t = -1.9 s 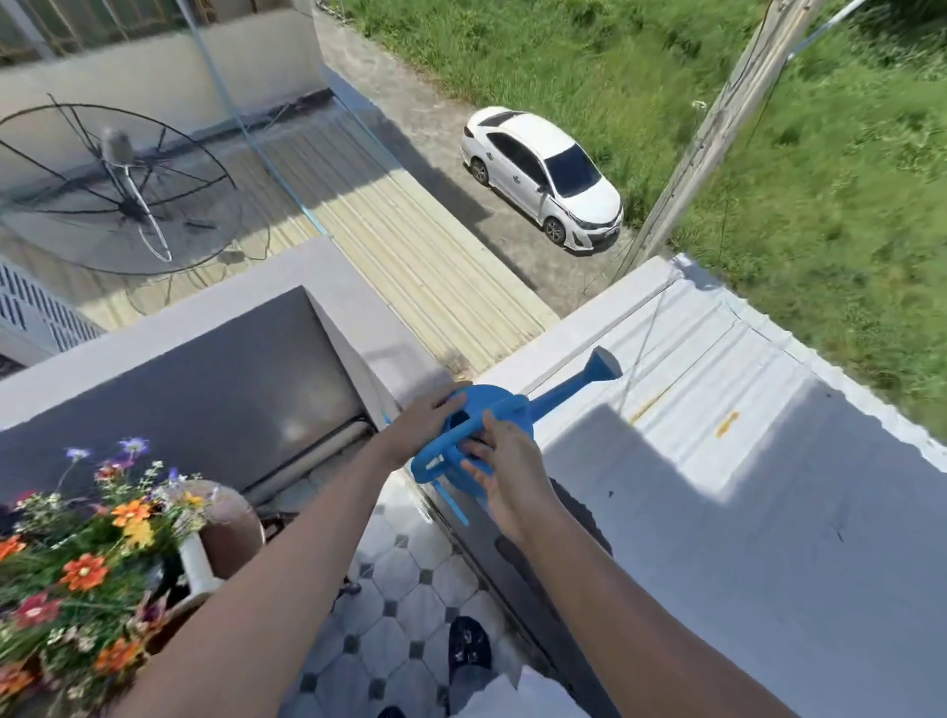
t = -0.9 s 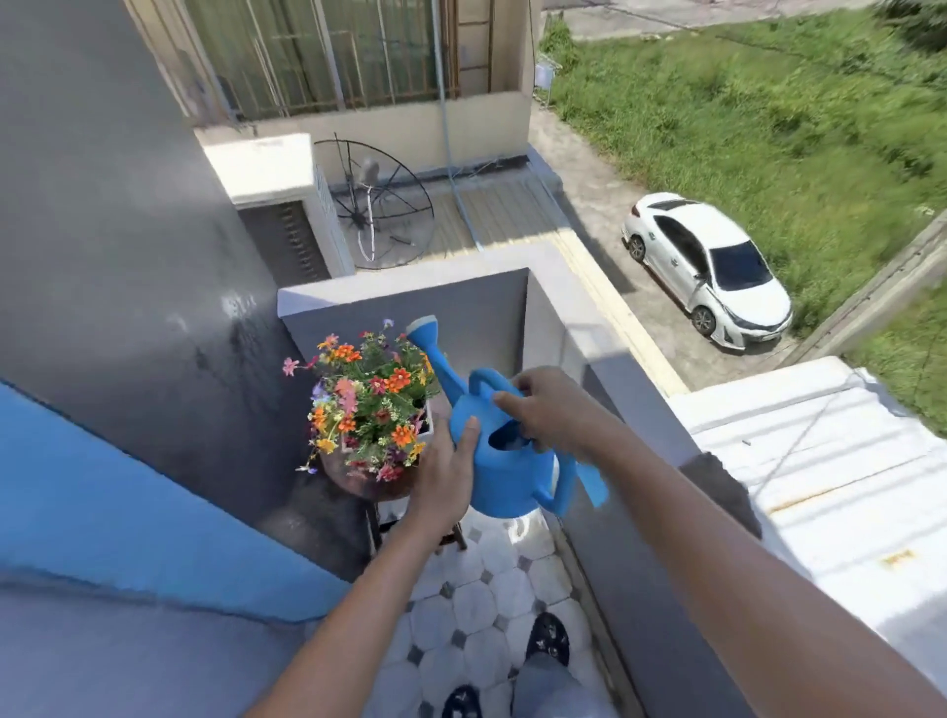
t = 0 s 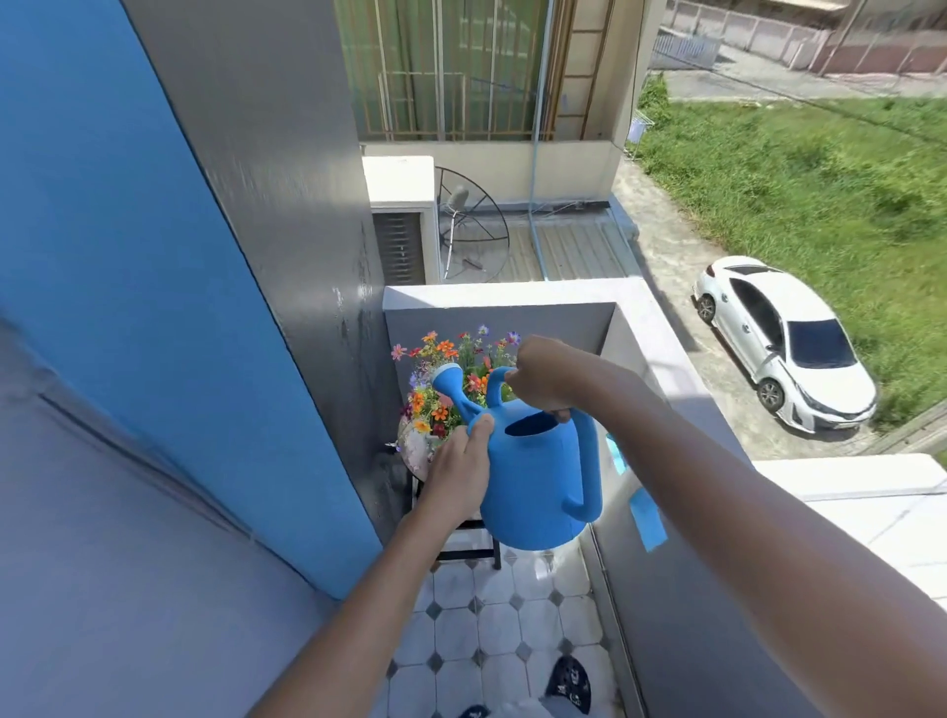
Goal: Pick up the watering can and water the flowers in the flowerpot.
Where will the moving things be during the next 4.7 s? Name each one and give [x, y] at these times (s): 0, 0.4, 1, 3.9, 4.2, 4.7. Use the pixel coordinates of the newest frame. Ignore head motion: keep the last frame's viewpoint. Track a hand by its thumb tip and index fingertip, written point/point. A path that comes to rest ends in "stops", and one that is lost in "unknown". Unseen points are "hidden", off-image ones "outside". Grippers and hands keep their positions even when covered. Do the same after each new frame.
blue watering can: [530, 474] [566, 487] [615, 437] [562, 491] [584, 471] [675, 419]
left hand: [484, 415]/[495, 436] [522, 421]/[529, 459] [577, 376]/[585, 407] [530, 418]/[534, 457] [566, 410]/[560, 426] [683, 375]/[674, 394]
right hand: [514, 376]/[529, 386] [545, 387]/[563, 396] [605, 345]/[617, 347] [565, 409]/[571, 407] [604, 391]/[607, 408] [716, 378]/[708, 379]

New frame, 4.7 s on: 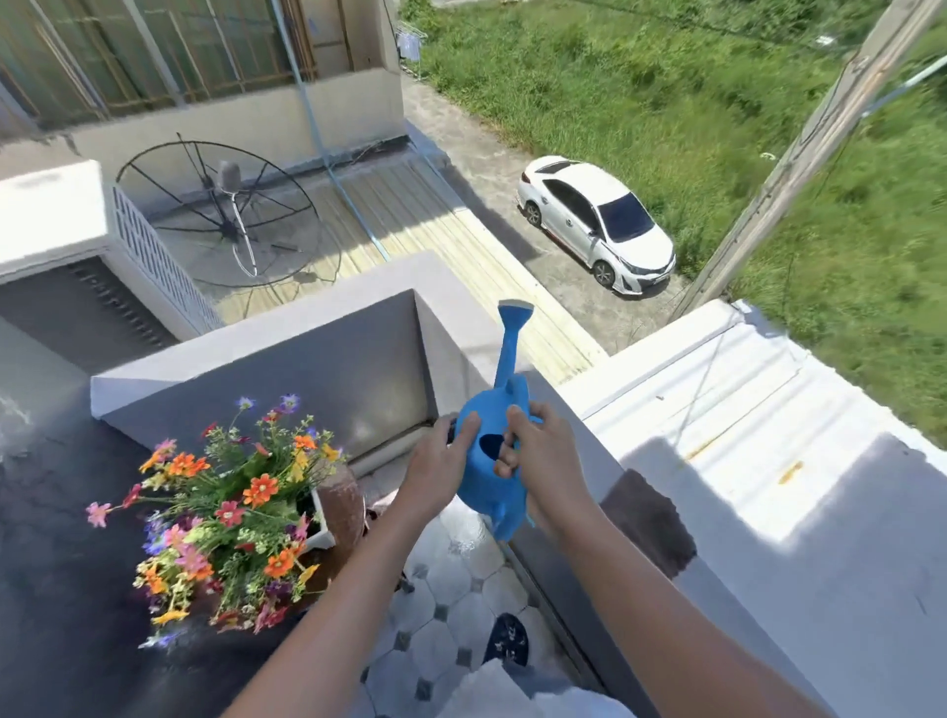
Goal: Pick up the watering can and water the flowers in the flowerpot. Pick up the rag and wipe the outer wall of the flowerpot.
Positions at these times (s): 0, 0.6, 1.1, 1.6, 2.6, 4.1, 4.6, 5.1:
blue watering can: [493, 452] [584, 406] [578, 416] stops
dark brown rag: [648, 523] [648, 523] [648, 523] [633, 555] [482, 531] [382, 503] [328, 425] [324, 447]
white flowerpot with colorful flowers: [237, 518] [237, 518] [237, 518] [237, 518] [237, 518] [236, 515] [216, 461] [186, 441]
left hand: [476, 413]/[480, 429] [558, 376]/[572, 379] [566, 372]/[565, 376] [681, 465]/[680, 466] [489, 553]/[501, 512] [283, 539]/[292, 534] [261, 512]/[256, 507] [251, 480]/[250, 482]
right hand: [510, 412]/[504, 408] [588, 388]/[587, 384] [603, 405]/[600, 392] [678, 523]/[665, 505] [517, 517]/[482, 517] [370, 488]/[366, 494] [313, 408]/[316, 418] [310, 447]/[316, 461]

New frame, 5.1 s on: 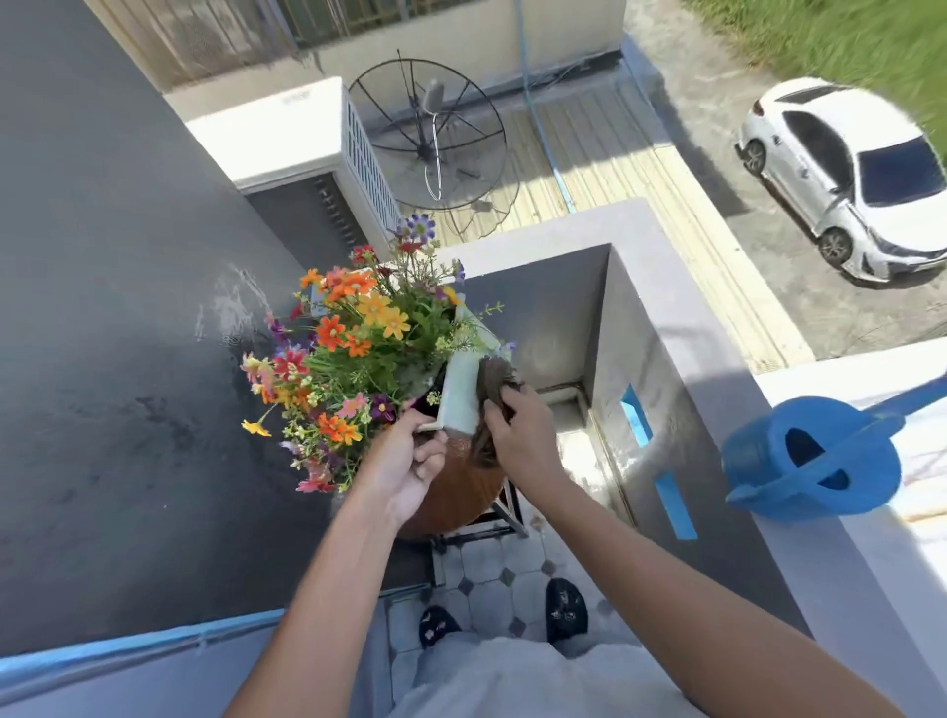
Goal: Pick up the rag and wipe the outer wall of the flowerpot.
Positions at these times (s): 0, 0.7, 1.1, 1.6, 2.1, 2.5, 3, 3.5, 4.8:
dark brown rag: [494, 400] [471, 367] [513, 352] [494, 385] [501, 396] [506, 332] [471, 366] [530, 298] [503, 330]
white flowerpot with colorful flowers: [382, 363] [380, 362] [388, 362] [379, 348] [385, 353] [396, 350] [367, 339] [403, 339] [394, 293]
left hand: [433, 421]/[433, 424] [441, 420]/[437, 418] [448, 426]/[448, 429] [437, 408]/[439, 413] [437, 415]/[431, 423] [445, 420]/[446, 432] [425, 403]/[425, 413] [403, 433]/[397, 432] [424, 373]/[444, 392]
right hand: [489, 403]/[492, 419] [466, 357]/[460, 369] [518, 337]/[520, 355] [493, 384]/[498, 402] [501, 391]/[503, 408] [509, 318]/[504, 336] [477, 381]/[465, 381] [534, 290]/[528, 312] [458, 337]/[469, 350]

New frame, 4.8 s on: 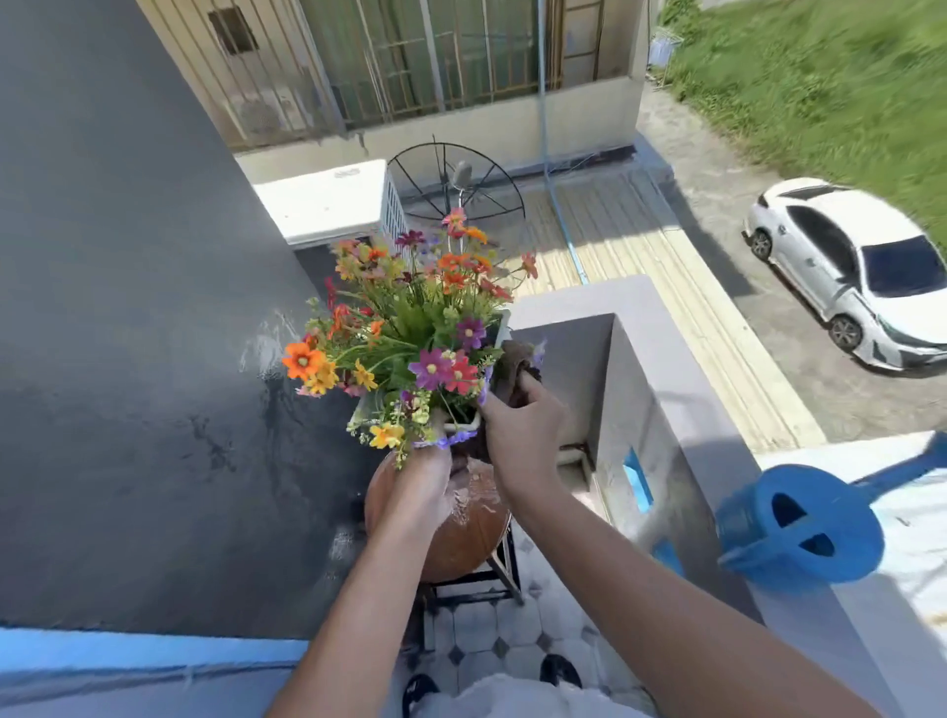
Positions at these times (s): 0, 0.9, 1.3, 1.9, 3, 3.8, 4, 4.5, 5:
dark brown rag: [511, 378] [526, 367] [516, 314] [495, 410] [537, 391] [462, 370] [446, 358] [427, 356] [414, 369]
white flowerpot with colorful flowers: [414, 343] [399, 350] [402, 341] [388, 326] [431, 352] [374, 335] [337, 337] [317, 330] [308, 306]
left hand: [438, 413]/[455, 430] [417, 421]/[429, 429] [426, 426]/[438, 431] [419, 407]/[426, 415] [374, 420]/[393, 433] [402, 405]/[420, 411] [372, 418]/[396, 418] [345, 405]/[362, 416] [335, 388]/[342, 395]
right hand: [471, 382]/[480, 394] [529, 367]/[528, 382] [516, 324]/[515, 332] [493, 414]/[500, 430] [507, 353]/[529, 356] [434, 375]/[452, 393] [436, 362]/[437, 374] [432, 379]/[413, 359] [421, 375]/[399, 368]

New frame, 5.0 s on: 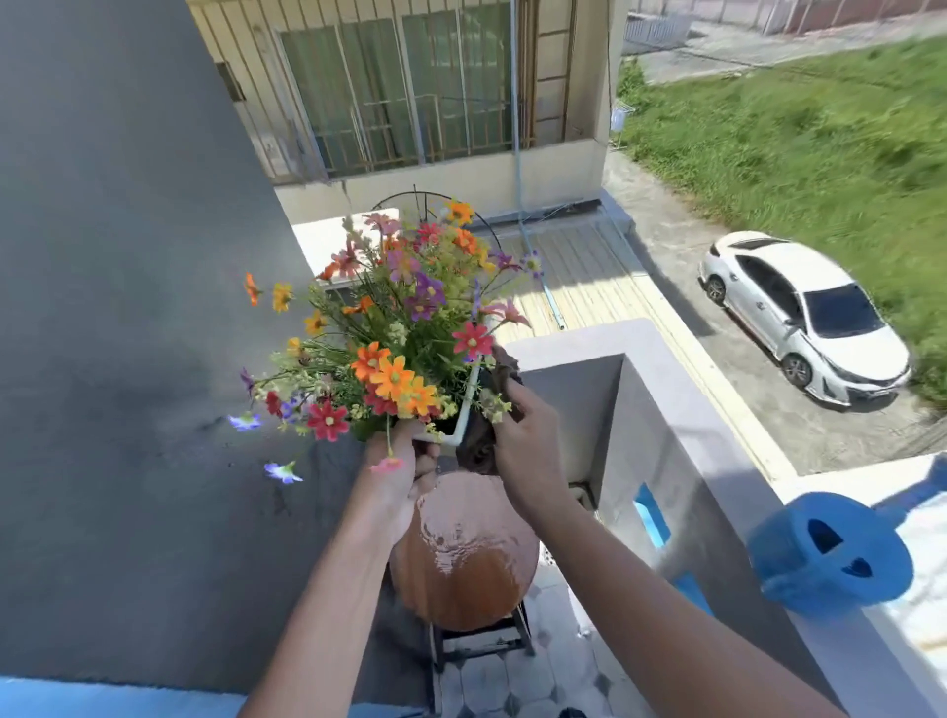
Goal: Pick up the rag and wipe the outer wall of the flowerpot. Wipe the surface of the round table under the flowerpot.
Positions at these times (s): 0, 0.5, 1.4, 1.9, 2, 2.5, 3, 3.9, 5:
dark brown rag: [490, 407] [515, 369] [566, 440] [515, 453] [499, 462] [488, 446] [502, 406] [426, 550] [448, 542]
white flowerpot with colorful flowers: [392, 348] [410, 351] [457, 382] [475, 379] [453, 382] [421, 393] [406, 380] [378, 392] [381, 400]
left hand: [415, 427]/[426, 434] [429, 424]/[437, 435] [376, 433]/[388, 446] [439, 442]/[454, 485] [452, 433]/[468, 440] [445, 446]/[464, 461] [424, 424]/[445, 435] [378, 445]/[399, 441] [381, 430]/[399, 427]
right hand: [497, 413]/[477, 406] [508, 378]/[499, 390] [538, 399]/[571, 401] [506, 406]/[538, 425] [494, 419]/[528, 435] [484, 424]/[473, 433] [501, 410]/[495, 410] [436, 550]/[425, 555] [469, 556]/[457, 553]

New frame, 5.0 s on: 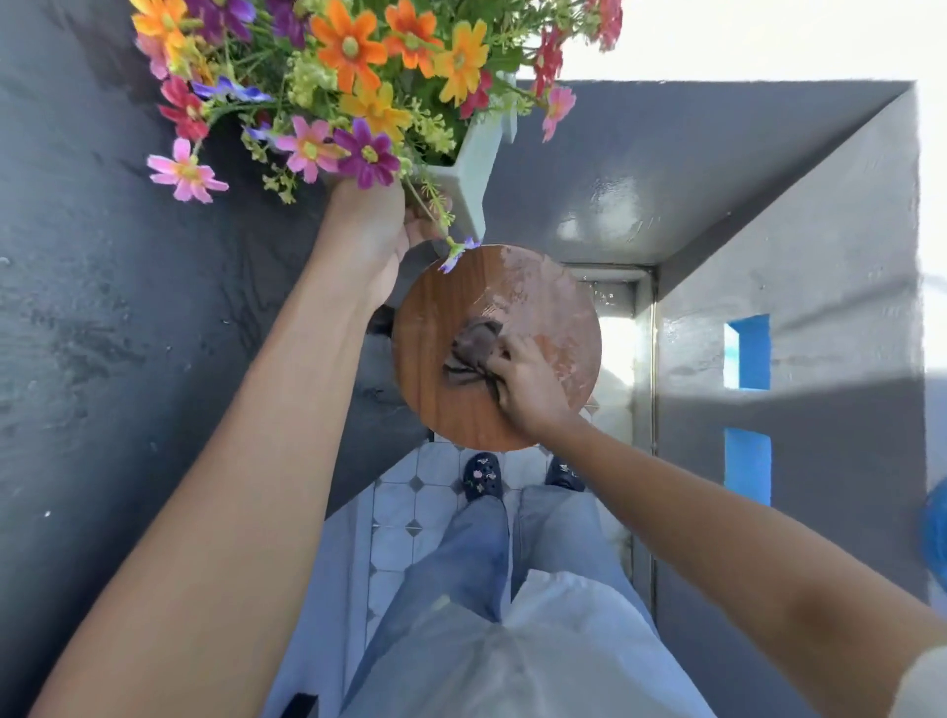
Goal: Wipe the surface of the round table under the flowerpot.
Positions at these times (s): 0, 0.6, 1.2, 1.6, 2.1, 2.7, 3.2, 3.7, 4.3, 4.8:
dark brown rag: [476, 352] [507, 247] [488, 253] [424, 404] [531, 330] [582, 346] [579, 349] [567, 343] [504, 335] [417, 360]
white flowerpot with colorful flowers: [385, 96] [382, 88] [383, 101] [385, 112] [402, 150] [418, 170] [411, 147] [399, 149] [380, 120] [367, 92]
left hand: [383, 170]/[421, 173] [386, 134]/[419, 137] [387, 145]/[420, 148] [395, 174]/[434, 168] [420, 225]/[454, 217] [432, 244]/[464, 240] [429, 223]/[456, 217] [419, 226]/[451, 217] [396, 175]/[434, 172] [386, 140]/[424, 138]
right hand: [501, 378]/[487, 368] [522, 271]/[504, 255] [504, 278]/[490, 251] [442, 437]/[432, 421] [542, 361]/[532, 342] [586, 380]/[586, 364] [592, 380]/[584, 369] [578, 354]/[609, 320] [523, 359]/[519, 326] [425, 387]/[421, 352]

